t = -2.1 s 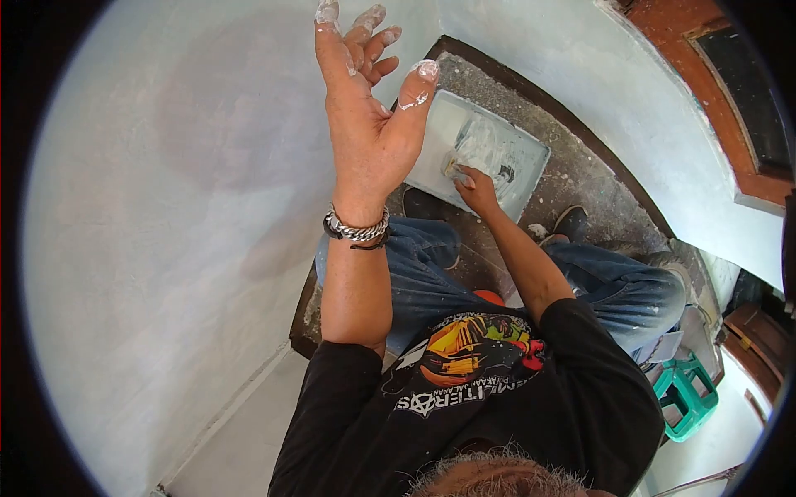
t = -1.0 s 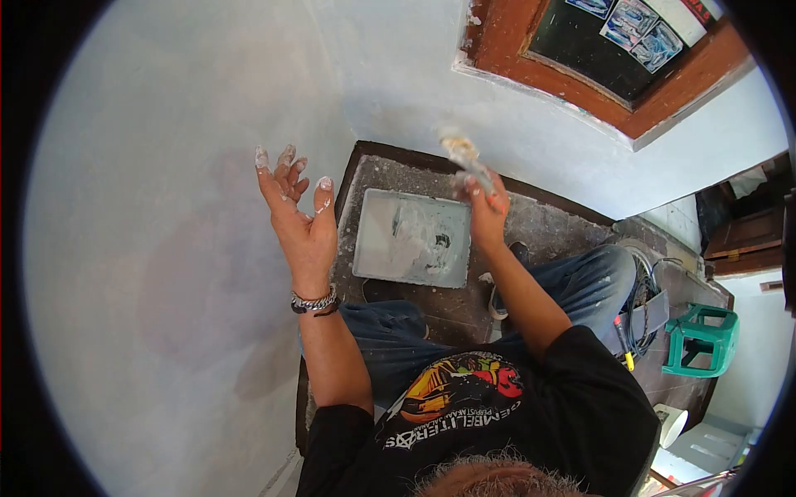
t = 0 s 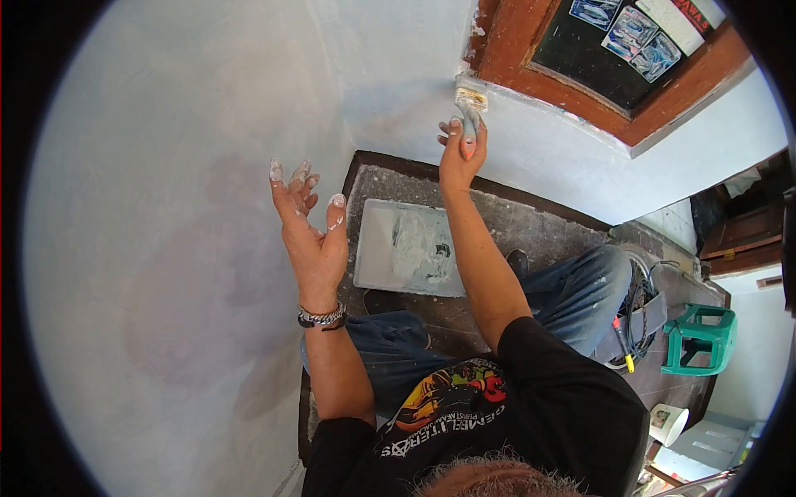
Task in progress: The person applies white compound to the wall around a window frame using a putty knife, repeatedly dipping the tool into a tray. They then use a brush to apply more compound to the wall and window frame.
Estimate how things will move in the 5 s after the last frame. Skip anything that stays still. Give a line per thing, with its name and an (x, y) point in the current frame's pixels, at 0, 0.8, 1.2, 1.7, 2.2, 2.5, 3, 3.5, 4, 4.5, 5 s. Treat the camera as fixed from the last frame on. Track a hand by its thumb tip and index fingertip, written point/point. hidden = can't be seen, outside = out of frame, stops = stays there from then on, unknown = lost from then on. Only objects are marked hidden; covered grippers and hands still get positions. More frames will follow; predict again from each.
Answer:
paint brush with grey and orange handle: (470, 112) (475, 114) (477, 111) (460, 116) (479, 117) (471, 112) (474, 108) (483, 111) (517, 122) (473, 105) (485, 122)
left hand: (333, 197)/(277, 163) (344, 195)/(288, 158) (345, 194)/(290, 157) (349, 194)/(294, 156) (355, 194)/(301, 153) (359, 192)/(306, 150) stops
right hand: (455, 122)/(470, 110) (459, 122)/(469, 110) (460, 118)/(471, 108) (447, 132)/(458, 119) (465, 135)/(473, 124) (455, 122)/(464, 112) (452, 118)/(470, 108) (462, 120)/(479, 111) (493, 127)/(508, 120) (453, 112)/(468, 103) (474, 137)/(486, 127)

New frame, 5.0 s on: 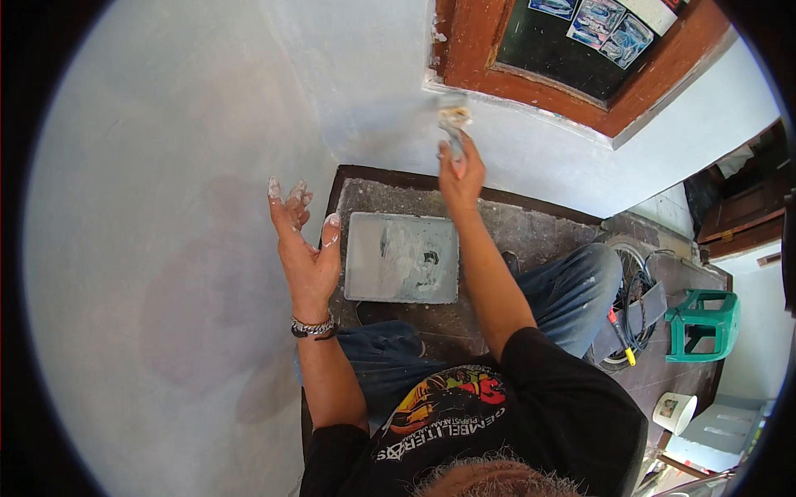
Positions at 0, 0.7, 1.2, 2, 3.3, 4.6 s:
paint brush with grey and orange handle: (454, 129) (521, 145) (481, 129) (566, 145) (507, 124) (611, 164)
left hand: (328, 218)/(276, 180) (355, 209)/(305, 167) (388, 197)/(339, 154) (388, 205)/(343, 158) (375, 215)/(330, 167) (393, 219)/(354, 167)
right hand: (443, 145)/(456, 134) (519, 168)/(524, 154) (478, 140)/(482, 127) (572, 155)/(569, 149) (496, 128)/(510, 122) (607, 168)/(608, 164)

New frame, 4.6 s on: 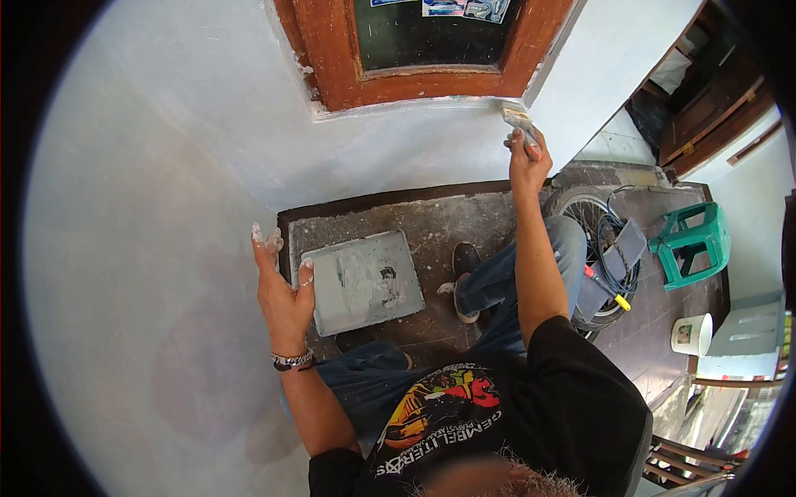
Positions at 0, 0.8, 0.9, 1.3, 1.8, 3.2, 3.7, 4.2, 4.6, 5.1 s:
paint brush with grey and orange handle: (521, 125) (429, 116) (417, 116) (378, 116) (321, 127) (498, 130) (358, 152) outside hidden hidden
left hand: (304, 262)/(254, 229) (307, 261)/(255, 228) (306, 262)/(254, 228) (303, 266)/(252, 231) (300, 268)/(249, 233) (334, 270)/(297, 227) (315, 270)/(269, 228) (312, 276)/(270, 237) (318, 262)/(276, 222) (315, 260)/(274, 220)
right hand: (517, 131)/(519, 127) (423, 120)/(430, 113) (409, 121)/(416, 113) (368, 117)/(377, 113) (312, 136)/(320, 127) (492, 145)/(499, 133) (364, 177)/(364, 158) (311, 43)/(292, 11) unknown

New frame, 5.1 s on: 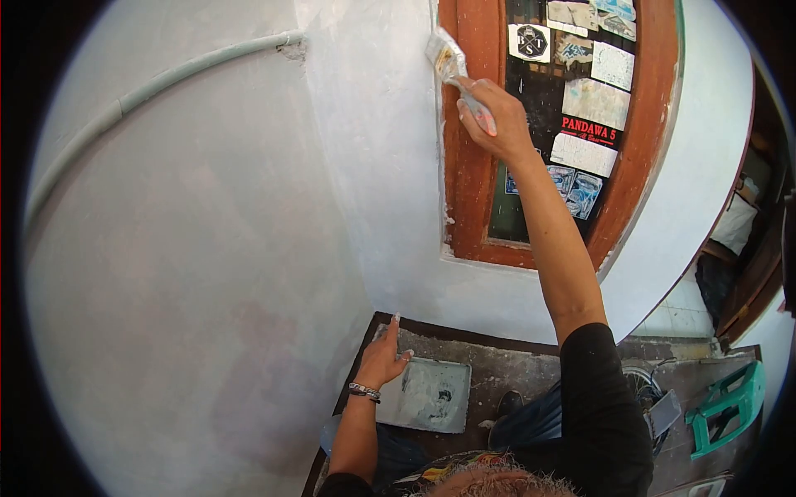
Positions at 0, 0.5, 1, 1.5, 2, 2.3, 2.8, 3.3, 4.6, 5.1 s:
paint brush with grey and orange handle: (455, 75) (458, 83) (459, 159) (457, 215) (454, 251) (453, 281) (431, 386) (409, 393) (431, 408) (431, 407)
left hand: (409, 353)/(394, 314) (411, 353)/(397, 313) (410, 351)/(397, 311) (409, 352)/(396, 311) (409, 351)/(396, 309) (408, 348)/(395, 308) (372, 332)/(345, 298) (368, 336)/(350, 304) (366, 342)/(346, 312) (366, 343)/(344, 312)
right hand: (462, 101)/(456, 77) (464, 110)/(459, 87) (467, 188)/(461, 166) (468, 245)/(458, 226) (468, 279)/(455, 263) (466, 307)/(454, 292) (432, 389)/(430, 383) (410, 400)/(410, 388) (439, 415)/(442, 411) (439, 416)/(443, 409)

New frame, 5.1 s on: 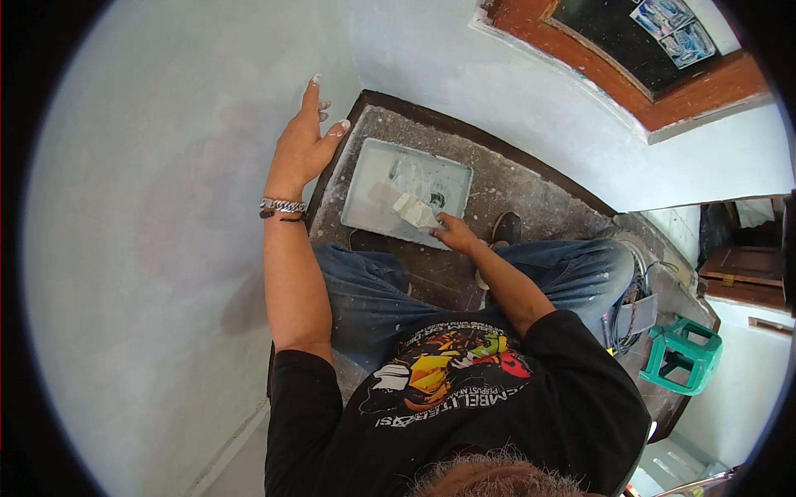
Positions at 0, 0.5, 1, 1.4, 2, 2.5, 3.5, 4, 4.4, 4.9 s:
paint brush with grey and orange handle: (422, 216) (425, 212) (427, 220) (446, 185) (511, 115) (498, 102) (464, 88) (461, 77) (462, 91) (534, 93)
left hand: (345, 124)/(315, 80) (341, 126)/(315, 83) (342, 123)/(317, 81) (344, 123)/(319, 80) (352, 121)/(329, 76) (359, 120)/(337, 76) (360, 127)/(338, 80) (364, 131)/(344, 80) (363, 131)/(343, 80) (377, 138)/(359, 85)
right hand: (431, 230)/(437, 220) (437, 226)/(443, 219) (440, 232)/(446, 223) (452, 202)/(453, 199) (511, 117)/(505, 117) (502, 107)/(496, 106) (463, 95)/(459, 98) (461, 82)/(456, 85) (457, 102)/(455, 103) (536, 105)/(530, 106)

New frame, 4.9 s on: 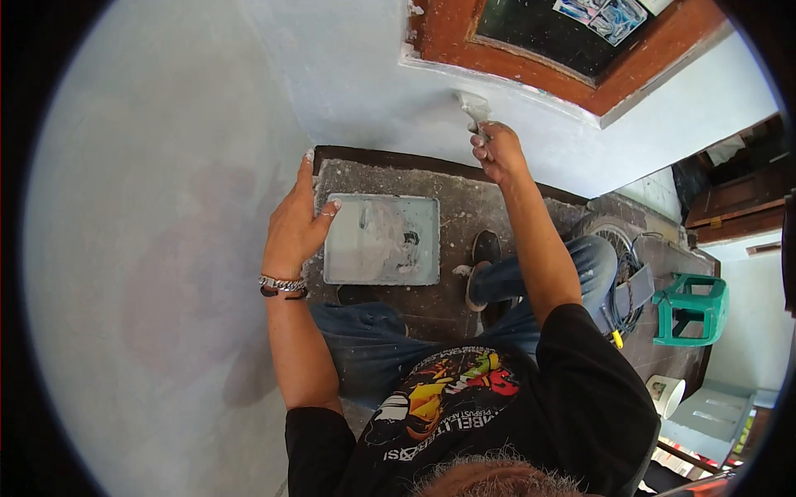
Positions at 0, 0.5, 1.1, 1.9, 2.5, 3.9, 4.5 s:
paint brush with grey and orange handle: (476, 116) (468, 122) (449, 137) (489, 138) (510, 129) (424, 131) (402, 145)
left hand: (334, 205)/(306, 156) (336, 218)/(309, 168) (334, 217)/(310, 169) (349, 212)/(330, 162) (353, 216)/(335, 163) (367, 227)/(351, 173) (356, 237)/(341, 183)
right hand: (481, 128)/(475, 129) (465, 141)/(461, 141) (448, 156)/(443, 160) (489, 153)/(484, 156) (510, 143)/(501, 147) (417, 148)/(421, 145) (394, 161)/(396, 159)

